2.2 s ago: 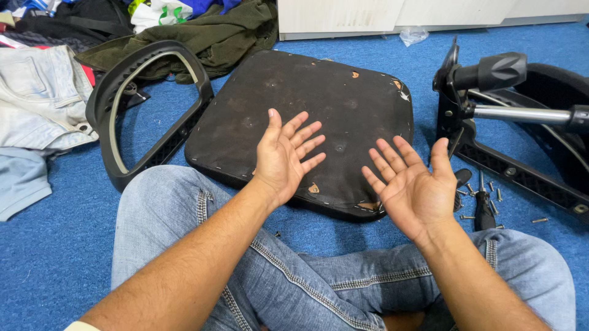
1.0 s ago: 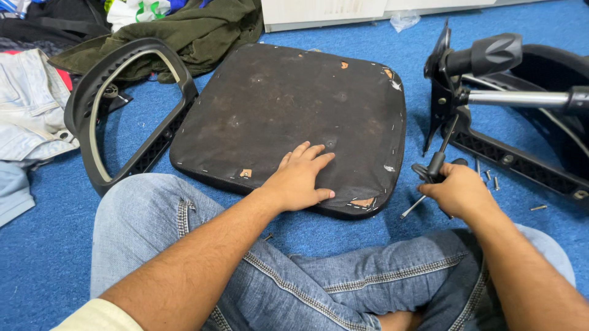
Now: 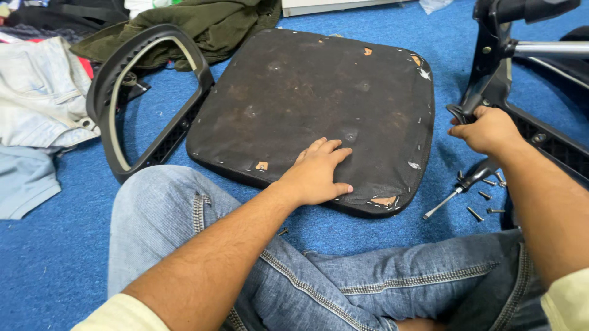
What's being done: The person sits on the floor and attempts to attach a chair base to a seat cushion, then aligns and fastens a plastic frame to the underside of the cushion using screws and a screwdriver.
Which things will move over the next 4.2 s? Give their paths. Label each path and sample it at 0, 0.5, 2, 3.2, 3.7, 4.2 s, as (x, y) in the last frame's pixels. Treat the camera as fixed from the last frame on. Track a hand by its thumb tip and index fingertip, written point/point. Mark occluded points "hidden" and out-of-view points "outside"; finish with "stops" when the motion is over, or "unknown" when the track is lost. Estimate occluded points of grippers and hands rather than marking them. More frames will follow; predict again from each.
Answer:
chair base with gas cylinder and mounting plate: (557, 49) (566, 47) (582, 68) (588, 74) (570, 83) (553, 92)
left hand: (349, 191)/(348, 149) (345, 192)/(342, 153) (362, 186)/(364, 162) (501, 53)/(464, 25) (475, 69)/(477, 78) (421, 118)/(422, 119)
right hand: (451, 135)/(459, 129) (471, 153)/(494, 140) (471, 148)/(465, 160) outside outside outside/(578, 81)

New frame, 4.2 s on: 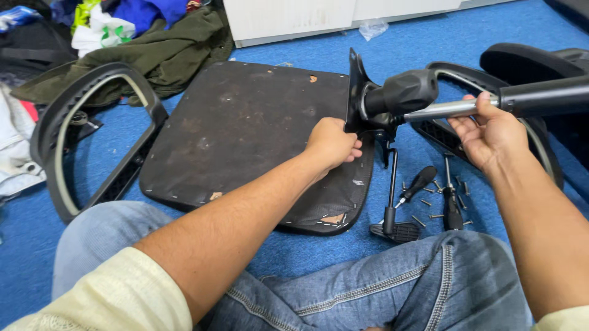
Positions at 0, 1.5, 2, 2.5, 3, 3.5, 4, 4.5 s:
chair base with gas cylinder and mounting plate: (456, 109) (290, 93) (285, 84) (281, 78) (280, 73) (280, 73) (282, 75) (274, 80)
left hand: (352, 136)/(354, 137) (238, 171)/(239, 174) (244, 184)/(233, 165) (245, 185)/(235, 165) (256, 174)/(241, 152) (264, 185)/(259, 150) (264, 186)/(257, 149) (264, 187)/(253, 152)
right hand: (485, 95)/(478, 97) (294, 63)/(300, 55) (284, 54)/(294, 39) (273, 49)/(285, 33) (293, 118)/(326, 86) (286, 82)/(322, 35) (267, 132)/(282, 107) (282, 92)/(324, 29)

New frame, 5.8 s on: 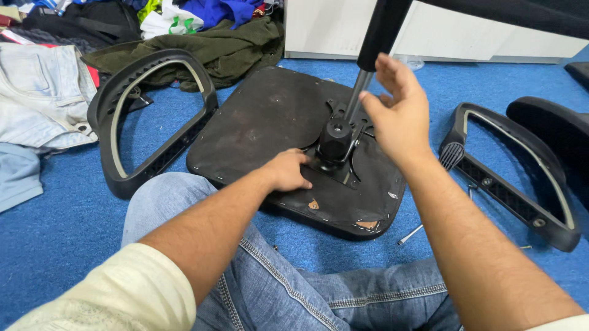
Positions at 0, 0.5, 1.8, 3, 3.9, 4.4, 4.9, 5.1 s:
black seat cushion: (298, 150) (310, 147) (330, 149) (322, 157) stops
chair base with gas cylinder and mounting plate: (357, 95) (365, 93) (350, 103) (323, 102) (336, 94) (336, 100) stops
left hand: (311, 187)/(310, 159) (247, 149)/(227, 136) (268, 178)/(234, 161) (272, 168)/(274, 171) (332, 156)/(306, 126) (338, 148)/(311, 129) (313, 148)/(302, 127) (302, 139)/(295, 122)
right hand: (362, 98)/(383, 57) (325, 143)/(352, 122) (326, 166)/(338, 143) (304, 164)/(319, 137) (354, 145)/(372, 119) (374, 170)/(386, 154) (374, 182)/(377, 184) (359, 187)/(362, 188)

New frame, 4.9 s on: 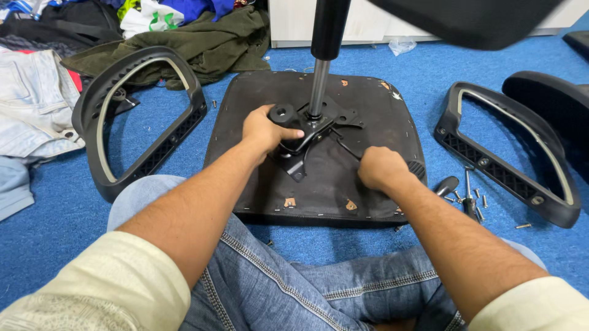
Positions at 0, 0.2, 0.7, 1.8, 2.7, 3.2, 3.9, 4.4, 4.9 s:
left hand: (299, 136)/(287, 116) (287, 128)/(279, 111) (279, 123)/(265, 118) (304, 172)/(309, 147) (312, 159)/(290, 137) (305, 150)/(285, 140) (304, 146)/(292, 161) (278, 149)/(270, 142) (280, 166)/(271, 143)
right hand: (367, 167)/(370, 169) (351, 173)/(355, 174) (314, 157)/(322, 164) (303, 78)/(307, 78) (311, 75)/(315, 76) (306, 74)/(311, 77) (300, 70)/(305, 74) (353, 124)/(356, 118) (366, 151)/(369, 144)

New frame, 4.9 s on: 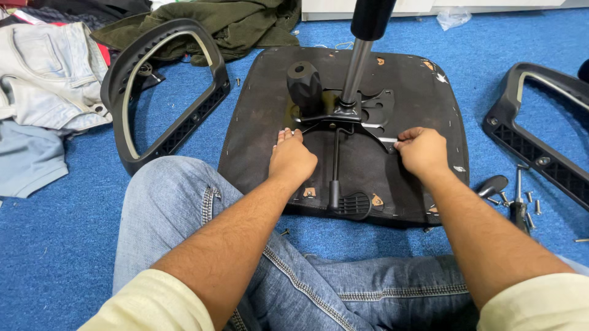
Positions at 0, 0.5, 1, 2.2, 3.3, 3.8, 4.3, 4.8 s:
chair base with gas cylinder and mounting plate: (355, 72) (356, 69) (360, 68) (352, 62) (353, 56) stops
left hand: (302, 156)/(295, 130) (297, 150)/(291, 128) (286, 143)/(233, 117) (273, 135)/(223, 112) (277, 130)/(227, 115) stops
right hand: (398, 144)/(402, 136) (398, 149)/(386, 142) (441, 145)/(471, 136) (333, 87)/(344, 76) stops

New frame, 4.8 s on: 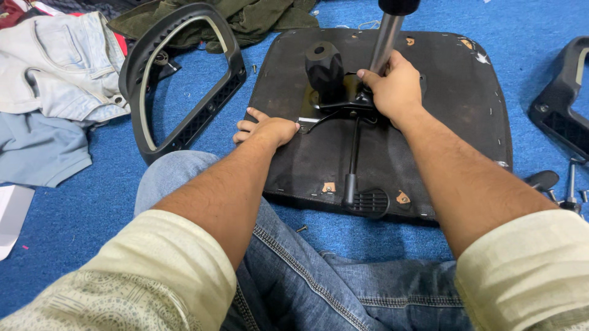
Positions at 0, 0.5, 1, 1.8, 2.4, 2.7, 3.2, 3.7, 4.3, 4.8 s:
black seat cushion: (379, 123) (379, 123) (379, 123) (379, 123) (379, 123) (379, 123) (369, 128) (356, 127) stops
chair base with gas cylinder and mounting plate: (385, 45) (380, 41) (380, 45) (379, 47) (381, 59) (381, 59) (381, 59) (380, 54) (406, 46) (582, 51)
left hand: (300, 126)/(244, 109) (296, 123)/(238, 106) (296, 127)/(236, 105) (297, 126)/(238, 104) (306, 139)/(255, 115) (336, 164)/(274, 153) (324, 183)/(277, 200) (364, 162)/(366, 175) (366, 148)/(369, 167) (453, 130)/(434, 145)
right hand: (360, 74)/(370, 60) (357, 73)/(367, 62) (356, 74)/(366, 63) (356, 83)/(364, 62) (422, 123)/(434, 108) (471, 152)/(498, 138) (466, 151)/(499, 157) (366, 7)/outside outside outside

